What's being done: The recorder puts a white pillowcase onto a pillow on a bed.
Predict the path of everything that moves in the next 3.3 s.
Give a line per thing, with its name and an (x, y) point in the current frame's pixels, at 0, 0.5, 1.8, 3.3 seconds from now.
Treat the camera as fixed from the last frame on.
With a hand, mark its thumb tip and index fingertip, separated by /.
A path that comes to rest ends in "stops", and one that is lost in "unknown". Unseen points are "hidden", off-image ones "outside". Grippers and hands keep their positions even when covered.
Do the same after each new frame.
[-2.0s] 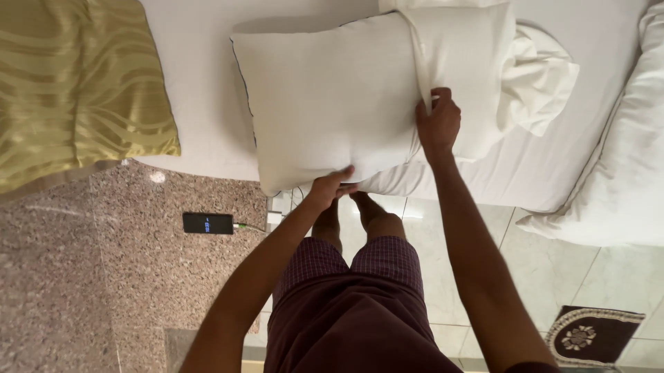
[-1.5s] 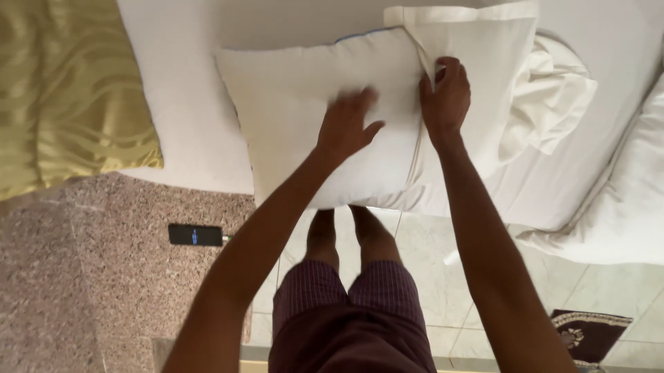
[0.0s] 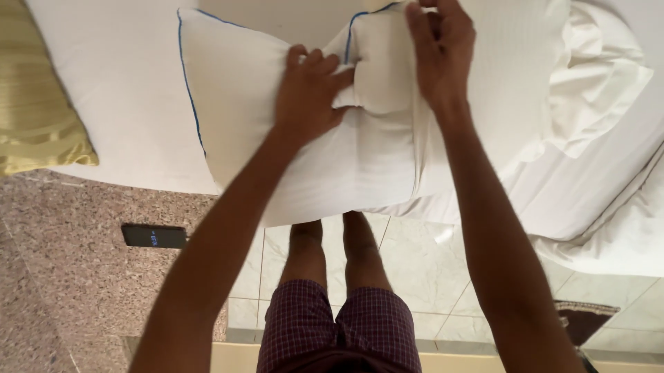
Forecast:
white striped pillow with blue piping: (322, 145) (371, 143) (387, 202) (391, 185)
white pillowcase: (514, 83) (544, 71) (461, 87) (462, 63)
left hand: (353, 110)/(357, 68) (392, 60)/(387, 17) (323, 113)/(343, 102) unknown
right hand: (416, 5)/(412, 8) (436, 14)/(448, 20) (496, 177)/(487, 175) (567, 97)/(559, 97)

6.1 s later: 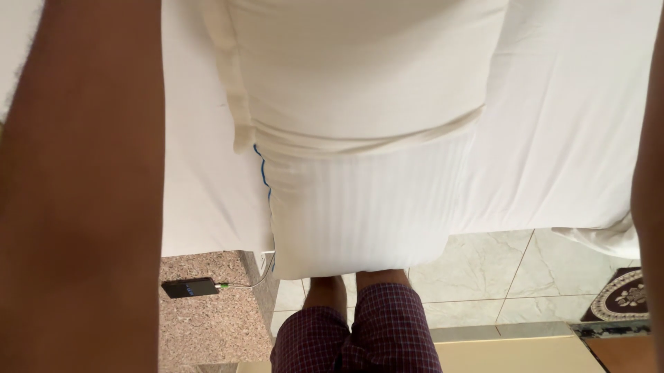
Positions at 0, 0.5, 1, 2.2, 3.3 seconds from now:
white striped pillow with blue piping: (365, 207) (368, 195) (366, 198) (364, 192) (369, 189)
white pillowcase: (363, 67) (372, 54) (371, 54) (362, 54) (372, 54)
left hand: (206, 132)/(208, 142) outside (235, 19)/(236, 36) outside (250, 32)/(242, 25)

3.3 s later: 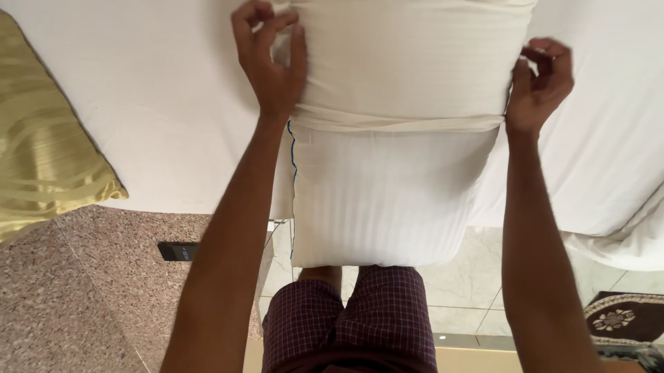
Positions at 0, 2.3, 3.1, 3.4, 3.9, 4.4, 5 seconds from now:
white striped pillow with blue piping: (386, 189) (385, 192) (391, 182) (389, 196) (393, 186) (391, 179) (384, 203)
white pillowcase: (405, 60) (395, 70) (402, 70) (398, 80) (403, 79) (399, 70) (396, 89)
left hand: (296, 26)/(291, 18) (290, 73)/(292, 72) (308, 84)/(303, 68) (301, 113)/(303, 111) (323, 138)/(314, 108) (307, 100)/(321, 82) (293, 135)/(292, 108)

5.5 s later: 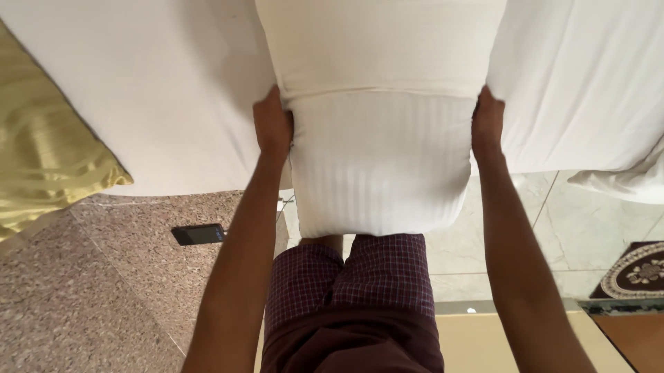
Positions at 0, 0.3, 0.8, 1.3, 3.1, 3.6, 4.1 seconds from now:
white striped pillow with blue piping: (380, 161) (378, 187) (388, 166) (376, 188) hidden (376, 189) (376, 197)
white pillowcase: (382, 47) (377, 64) (393, 54) (389, 68) hidden (387, 65) (386, 67)
left hand: (277, 113)/(279, 95) (288, 160)/(288, 141) (287, 107)/(286, 88) (294, 143)/(293, 131) unknown
right hand: (483, 98)/(476, 99) (474, 136)/(466, 131) (519, 87)/(510, 60) (471, 138)/(470, 123) unknown

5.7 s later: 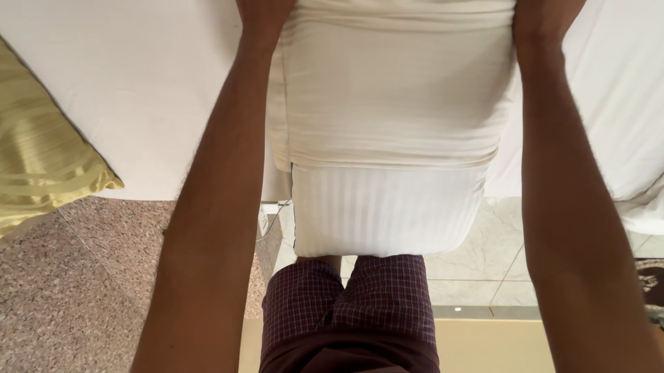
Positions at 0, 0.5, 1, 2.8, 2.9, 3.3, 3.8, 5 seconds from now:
white striped pillow with blue piping: (384, 207) (385, 209) (381, 222) (388, 222) (388, 221) (389, 221) (387, 236) (382, 229)
white pillowcase: (396, 81) (397, 82) (379, 90) (396, 91) (396, 89) (398, 90) (389, 100) (395, 101)
right hand: (570, 6)/outside outside (549, 4)/outside (527, 4)/outside outside outside (513, 40)/(507, 42) outside

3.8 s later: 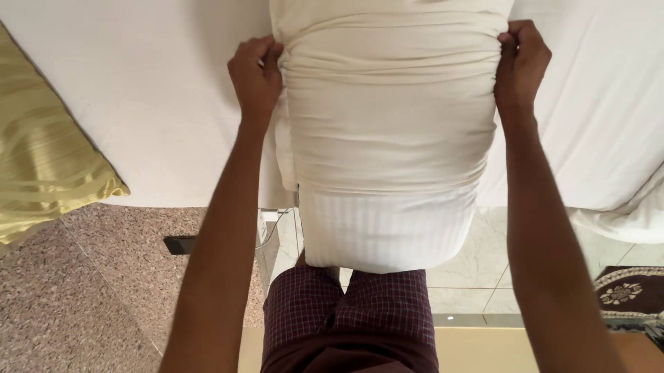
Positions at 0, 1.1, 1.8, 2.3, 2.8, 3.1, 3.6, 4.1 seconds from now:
white striped pillow with blue piping: (386, 228) (382, 220) (378, 231) (384, 219) (386, 218) (379, 228) (375, 216) (375, 225)
left hand: (278, 42)/(275, 41) (288, 38)/(273, 15) (288, 57)/(290, 55) (299, 3)/(288, 31) unknown
right hand: (511, 36)/(505, 38) outside (496, 86)/(491, 92) (503, 34)/(505, 44) outside/(525, 14) (497, 64)/(494, 74) (487, 58)/(499, 38) (480, 97)/(477, 105)

